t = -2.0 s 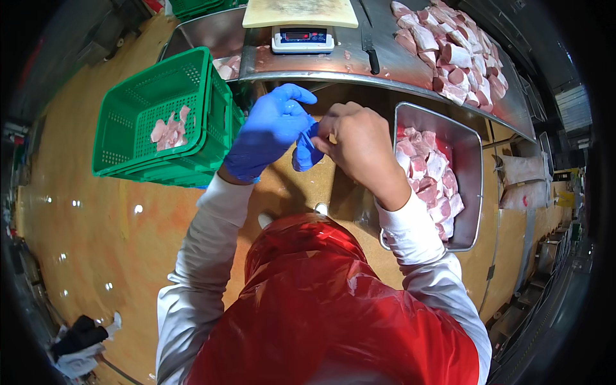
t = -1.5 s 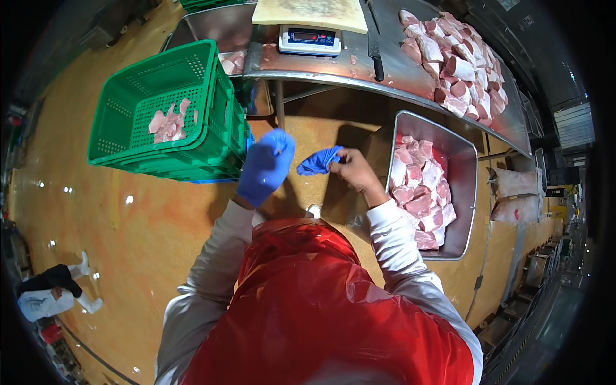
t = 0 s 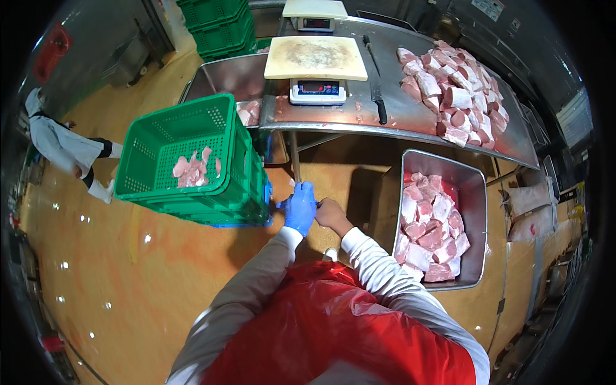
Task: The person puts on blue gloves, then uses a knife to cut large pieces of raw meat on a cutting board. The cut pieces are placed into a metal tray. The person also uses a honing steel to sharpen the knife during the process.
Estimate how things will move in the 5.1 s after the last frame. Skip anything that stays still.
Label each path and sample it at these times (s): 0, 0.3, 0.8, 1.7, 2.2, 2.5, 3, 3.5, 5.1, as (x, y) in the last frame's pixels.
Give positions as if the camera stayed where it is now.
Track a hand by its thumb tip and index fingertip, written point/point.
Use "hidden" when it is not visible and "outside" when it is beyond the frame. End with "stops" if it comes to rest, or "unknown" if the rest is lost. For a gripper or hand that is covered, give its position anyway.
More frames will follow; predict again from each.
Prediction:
blue disposable glove: (314, 203) (318, 192) (317, 189) (311, 175) (305, 185) (317, 180) (319, 175) (314, 175) (321, 171)
left hand: (312, 195)/(309, 191) (315, 192)/(306, 189) (316, 186)/(308, 186) (306, 185)/(301, 190) (302, 182)/(297, 183) (317, 185)/(316, 181) (314, 186)/(310, 186) (316, 185)/(315, 184) (313, 183)/(306, 183)
right hand: (317, 208)/(318, 212) (319, 194)/(315, 192) (314, 184)/(305, 185) (314, 171)/(302, 168) (310, 187)/(302, 188) (316, 179)/(311, 182) (318, 171)/(311, 167) (325, 165)/(301, 170) (317, 172)/(312, 174)

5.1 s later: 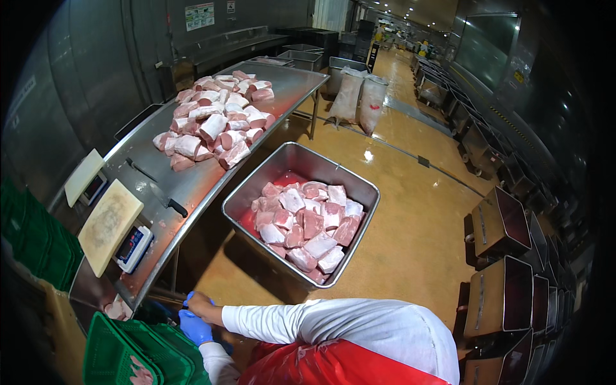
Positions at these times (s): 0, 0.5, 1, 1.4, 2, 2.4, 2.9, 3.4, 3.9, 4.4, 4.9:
blue disposable glove: (190, 298) (173, 295) (168, 286) (179, 294) (189, 304) (201, 296) (217, 297) (207, 316) (207, 314) (193, 307) (204, 319)
left hand: (195, 311)/(192, 316) (177, 294)/(178, 297) (187, 296)/(180, 298) (163, 310)/(164, 304) (148, 316)/(154, 315) (152, 306)/(155, 303) (217, 305)/(219, 308) (205, 315)/(206, 318) (205, 308)/(196, 310) (183, 311)/(189, 303) (193, 313)/(193, 317)
right hand: (188, 302)/(189, 306) (169, 298)/(171, 305) (168, 276)/(151, 284) (181, 278)/(165, 279) (206, 296)/(195, 296) (231, 281)/(218, 281) (223, 292)/(215, 292) (205, 317)/(191, 303) (206, 313)/(202, 308) (199, 300)/(201, 296) (203, 311)/(201, 314)

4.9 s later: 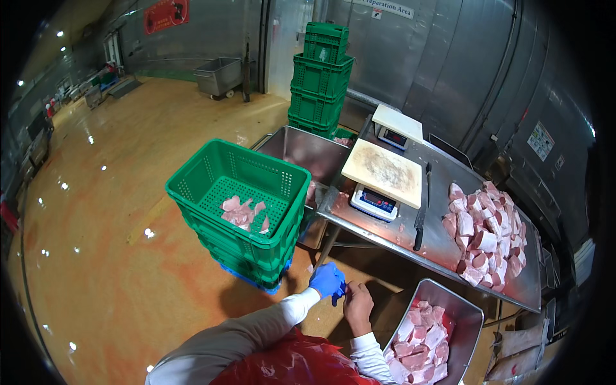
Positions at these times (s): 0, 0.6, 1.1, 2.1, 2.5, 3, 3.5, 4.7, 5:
blue disposable glove: (339, 291) (347, 285) (346, 275) (343, 276) (344, 271) (346, 273) (350, 273) (332, 287) (344, 282)
left hand: (341, 278)/(335, 277) (344, 287)/(340, 282) (341, 277)/(342, 275) (340, 273)/(339, 271) (344, 273)/(342, 273) (347, 274)/(346, 274) (344, 279)/(342, 277) (330, 288)/(325, 285) (344, 283)/(343, 281)
right hand: (351, 292)/(349, 290) (346, 283)/(348, 284) (341, 275)/(338, 271) (339, 273)/(335, 269) (344, 269)/(333, 271) (345, 266)/(332, 269) (353, 265)/(340, 272) (335, 278)/(317, 290) (348, 273)/(326, 278)

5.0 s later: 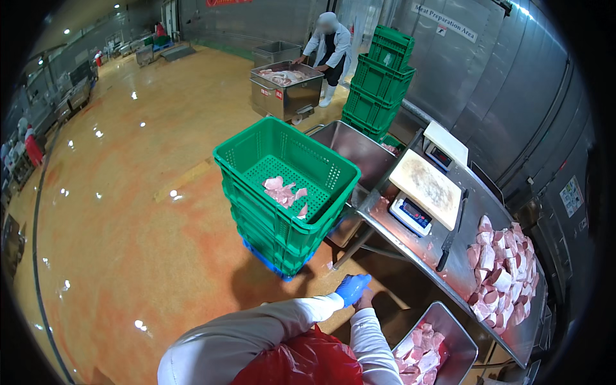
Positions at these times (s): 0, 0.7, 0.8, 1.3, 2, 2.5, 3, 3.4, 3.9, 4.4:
blue disposable glove: (365, 284) (376, 262) (378, 258) (389, 261) (402, 263) (394, 254) (397, 264) (390, 283) (410, 281) (409, 279)
left hand: (366, 284)/(364, 282) (366, 281)/(363, 276) (369, 277)/(366, 271) (380, 275)/(384, 273) (389, 275)/(391, 271) (400, 270)/(411, 261) (382, 267)/(386, 256) (397, 251)/(411, 241) (388, 258)/(393, 253) (399, 251)/(402, 256)
right hand: (370, 276)/(348, 276) (391, 248)/(366, 248) (392, 245)/(369, 242) (379, 252)/(393, 242) (397, 249)/(415, 242) (376, 238)/(403, 237) (405, 237)/(414, 222) (366, 264)/(399, 223) (383, 264)/(427, 226) (399, 259)/(435, 239)

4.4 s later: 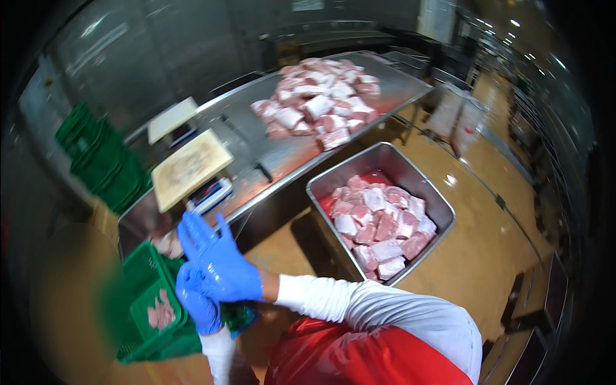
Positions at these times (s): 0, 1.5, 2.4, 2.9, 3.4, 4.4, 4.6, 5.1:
blue disposable glove: (221, 265) (223, 213) (221, 209) (229, 206) (246, 185) hidden hidden hidden
left hand: (190, 269)/(197, 265) (246, 261)/(230, 251) (235, 240)/(231, 237) (238, 245)/(237, 247) (249, 242)/(244, 244) (317, 281)/(318, 277) (341, 274)/(338, 271) (340, 271)/(327, 275)
right hand: (190, 278)/(185, 230) (204, 185)/(208, 165) (199, 187)/(213, 173) (208, 180)/(217, 170) (240, 153)/(233, 156) (301, 171)/(296, 175) (285, 182)/(287, 192) (278, 280)/(283, 275)

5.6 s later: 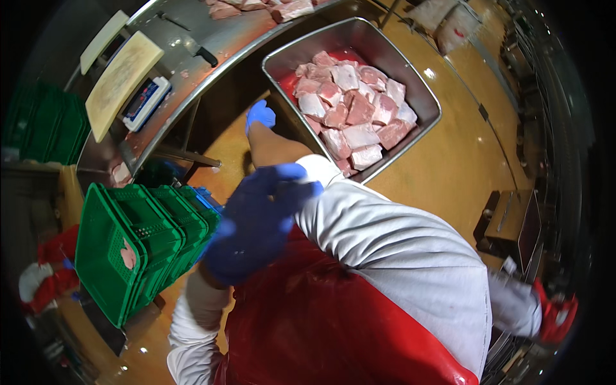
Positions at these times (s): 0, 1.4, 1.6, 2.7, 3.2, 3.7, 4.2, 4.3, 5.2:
black-handled knife: (197, 49) (197, 49) (197, 49) (197, 49) (197, 49) (197, 49) (197, 49) (192, 50) (223, 21)
left hand: (293, 214)/(304, 190) (89, 162)/(89, 158) (80, 169)/(82, 164) (121, 147)/(126, 153) (65, 99)/(71, 94) (79, 108)/(78, 113) (44, 129)/(46, 126) (41, 105)/(41, 102) (154, 25)/(162, 20)
right hand: (261, 98)/(256, 107) (136, 262)/(131, 246) (154, 281)/(146, 272) (142, 205)/(141, 203) (78, 142)/(82, 126) (44, 172)/(46, 169) (156, 63)/(157, 55) (189, 53)/(194, 44) (222, 20)/(221, 23)

